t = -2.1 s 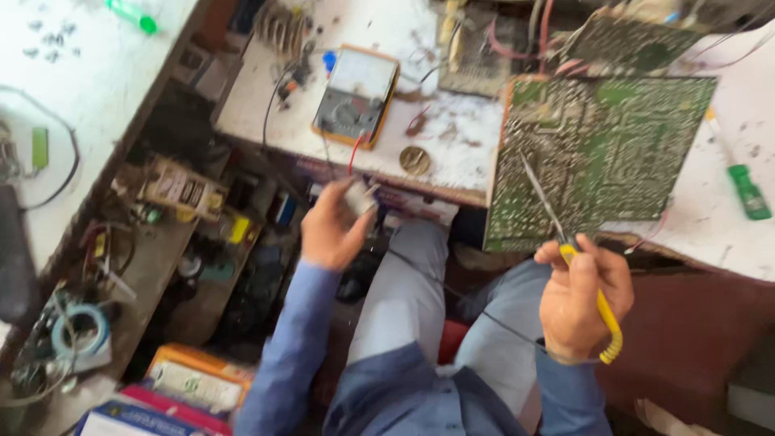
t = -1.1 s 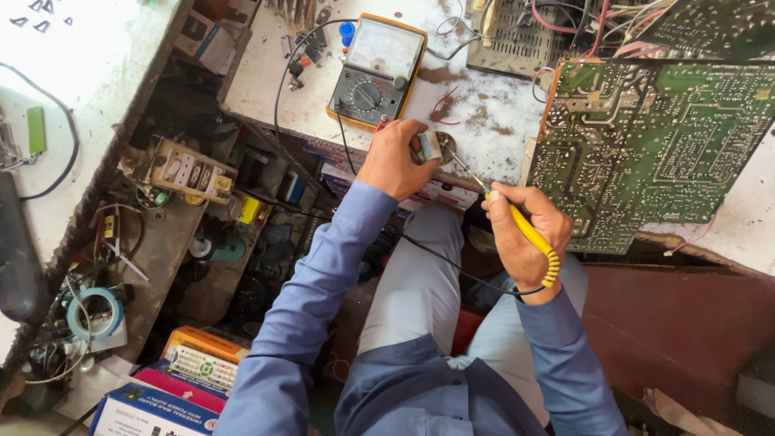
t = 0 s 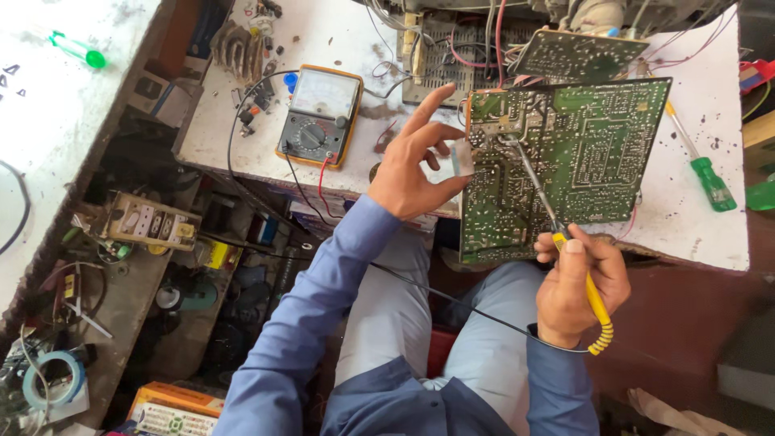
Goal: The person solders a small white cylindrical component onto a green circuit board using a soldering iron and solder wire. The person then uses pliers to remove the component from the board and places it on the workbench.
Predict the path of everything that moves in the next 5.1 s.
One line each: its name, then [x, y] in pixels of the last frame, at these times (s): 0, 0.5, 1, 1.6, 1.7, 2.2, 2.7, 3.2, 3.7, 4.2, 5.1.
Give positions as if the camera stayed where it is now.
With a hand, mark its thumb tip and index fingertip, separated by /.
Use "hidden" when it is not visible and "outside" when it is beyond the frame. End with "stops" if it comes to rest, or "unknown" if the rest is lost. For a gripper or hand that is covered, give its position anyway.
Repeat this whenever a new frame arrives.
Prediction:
yellow soldering iron: [574, 260] [560, 251] [537, 240] [530, 238] [525, 239] [519, 238] [520, 238] [522, 238] stops
small white cylindrical component: [461, 157] [468, 147] stops
left hand: [464, 180]/[463, 139] [472, 168]/[461, 131] stops
right hand: [575, 243]/[574, 231] [560, 237]/[559, 225] [534, 231]/[537, 218] [525, 229]/[532, 218] [517, 231]/[526, 220] [505, 234]/[519, 221] [507, 233]/[525, 223] [509, 232]/[525, 222] [514, 232]/[526, 223] stops

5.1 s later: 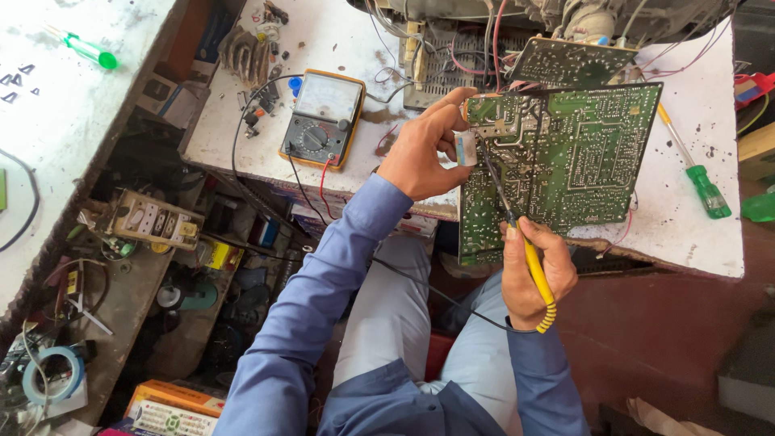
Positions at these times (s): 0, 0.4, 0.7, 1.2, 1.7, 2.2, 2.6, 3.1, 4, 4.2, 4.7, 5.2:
yellow soldering iron: [522, 239] [573, 287] [592, 284] [588, 269] [549, 255] [535, 240] [533, 241] [534, 241] [532, 238] [532, 234] [538, 232] [537, 230]
small white cylindrical component: [465, 148] [411, 169] [278, 336] [464, 159] [469, 151] stops
left hand: [467, 168]/[460, 131] [395, 199]/[391, 175] [278, 333]/[259, 322] [469, 180]/[461, 139] [473, 169]/[463, 132] [476, 168]/[462, 133] [476, 167]/[460, 133] [476, 167]/[461, 134] stops
right hand: [514, 233]/[523, 224] [569, 283]/[577, 270] [604, 284]/[597, 271] [592, 264]/[597, 250] [542, 251]/[550, 237] [526, 234]/[534, 222] [527, 234]/[533, 222] [526, 232]/[534, 222] [521, 230]/[530, 220] [521, 228]/[532, 219] [529, 227]/[538, 216] [528, 225]/[539, 215]

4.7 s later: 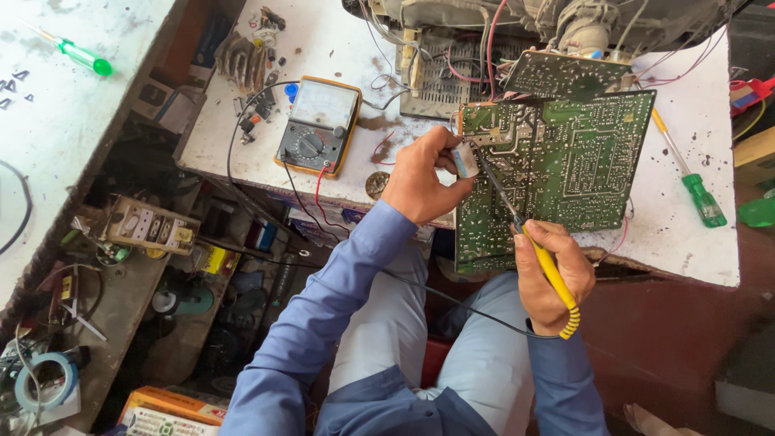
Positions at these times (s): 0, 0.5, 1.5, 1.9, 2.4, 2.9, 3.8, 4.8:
yellow soldering iron: [530, 242] [530, 240] [529, 241] [528, 243] [528, 243] [582, 301] [537, 258] [521, 248]
small white cylindrical component: [464, 161] [463, 160] [464, 161] [463, 160] [461, 156] [287, 324] [460, 157] [462, 157]
left hand: [469, 178]/[456, 149] [469, 179]/[457, 148] [468, 179]/[455, 147] [467, 179]/[454, 148] [473, 172]/[458, 141] [300, 329]/[274, 310] [469, 167]/[455, 139] [470, 171]/[454, 143]
right hand: [522, 237]/[531, 226] [520, 235]/[531, 225] [520, 235]/[528, 223] [520, 235]/[527, 223] [520, 245]/[529, 229] [600, 300]/[596, 287] [530, 251]/[538, 239] [515, 238]/[523, 228]

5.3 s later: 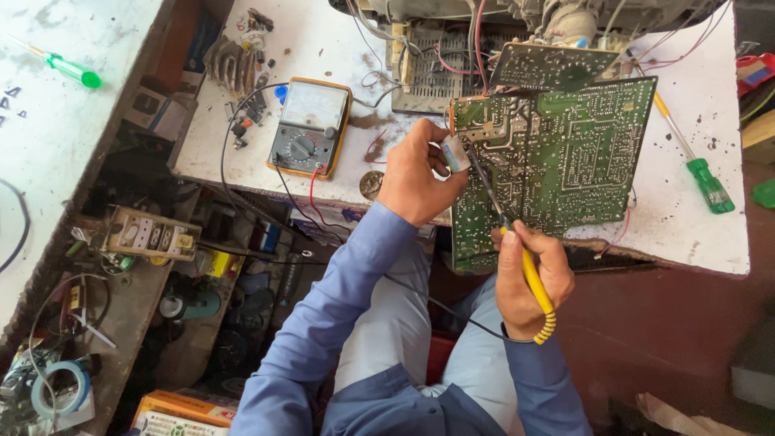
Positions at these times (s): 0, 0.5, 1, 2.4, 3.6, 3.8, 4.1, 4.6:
yellow soldering iron: [516, 243] [515, 244] [522, 258] [456, 263] [211, 184] stops
small white cylindrical component: [455, 154] [453, 154] [451, 164] [340, 211] [257, 306] [272, 307] [326, 294] [354, 263]
left hand: [464, 172]/[445, 139] [464, 172]/[444, 139] [460, 178]/[444, 142] [355, 228]/[329, 199] [271, 313]/[250, 297] [285, 318]/[266, 297] [335, 310]/[318, 280] [365, 280]/[348, 248]
right hand: [511, 234]/[517, 227] [507, 237]/[515, 229] [514, 256]/[522, 243] [446, 261]/[459, 248] [261, 254]/[249, 242] [393, 239]/[394, 236] [426, 194]/[434, 183] [420, 270]/[413, 254]

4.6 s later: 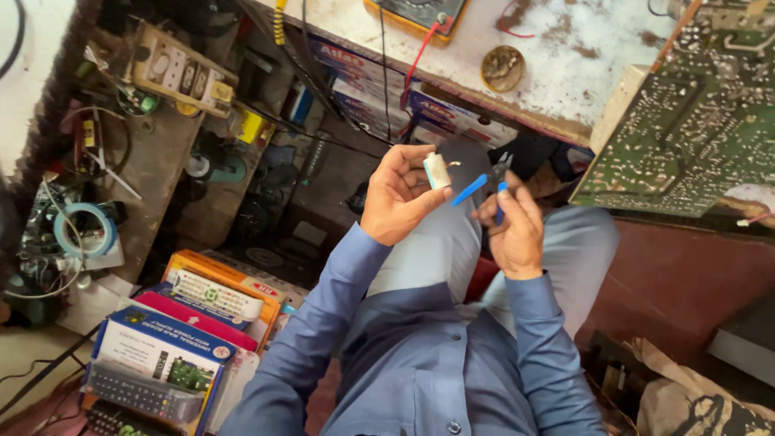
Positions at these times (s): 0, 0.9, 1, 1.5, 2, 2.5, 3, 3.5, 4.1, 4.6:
small white cylindrical component: [437, 171] [469, 194] [468, 194] [463, 199] [401, 190] [376, 193] [381, 175] [345, 206] [342, 290] [345, 274]
blue-handled pliers: [489, 184] [486, 208] [486, 209] [484, 209] [469, 180] [463, 161] [457, 142] hidden hidden hidden
left hand: [447, 193]/[432, 150] [475, 215]/[465, 173] [474, 215]/[464, 176] [470, 218]/[461, 182] [412, 209]/[394, 171] [386, 215]/[368, 173] [390, 194]/[374, 153] [356, 222]/[335, 193] [355, 291]/[334, 281] [356, 273]/[336, 266]
right hand: [503, 192]/[494, 171] [476, 211]/[478, 201] [476, 210]/[478, 200] [474, 206]/[475, 201] [454, 178]/[468, 174] [482, 89]/[494, 81] [471, 103]/[487, 93] [492, 138]/[495, 124] [508, 183]/[507, 179] [540, 204]/[540, 198]

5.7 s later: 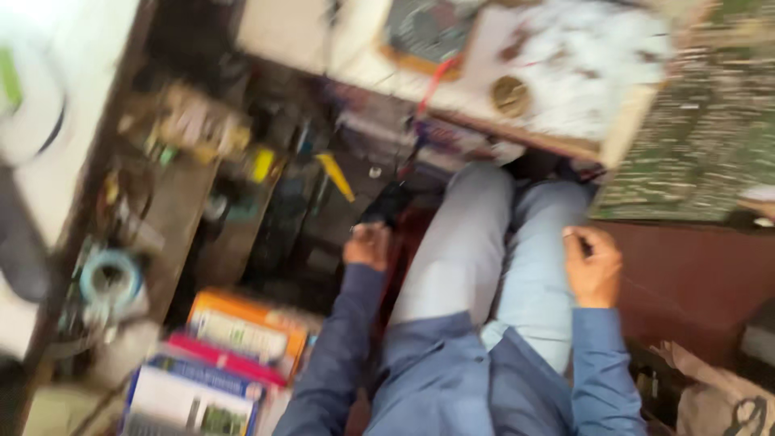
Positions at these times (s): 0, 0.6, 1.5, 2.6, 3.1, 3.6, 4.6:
yellow soldering iron: [335, 176] [335, 176] [335, 176] [335, 176] [335, 176] [301, 250] [316, 258]
small white cylindrical component: [362, 231] [369, 313] [359, 337] [375, 342] [376, 343] [386, 335] [383, 332]
left hand: [357, 235]/[367, 230] [374, 313]/[356, 306] [369, 332]/[347, 340] [380, 337]/[361, 347] [383, 337]/[364, 347] [388, 333]/[372, 340] [389, 329]/[367, 339]
right hand: [569, 236]/[574, 234] [501, 214]/[500, 211] [376, 262]/[377, 255] [352, 244]/[347, 235] [348, 236]/[344, 228] [311, 221]/[305, 233] [341, 243]/[336, 243]

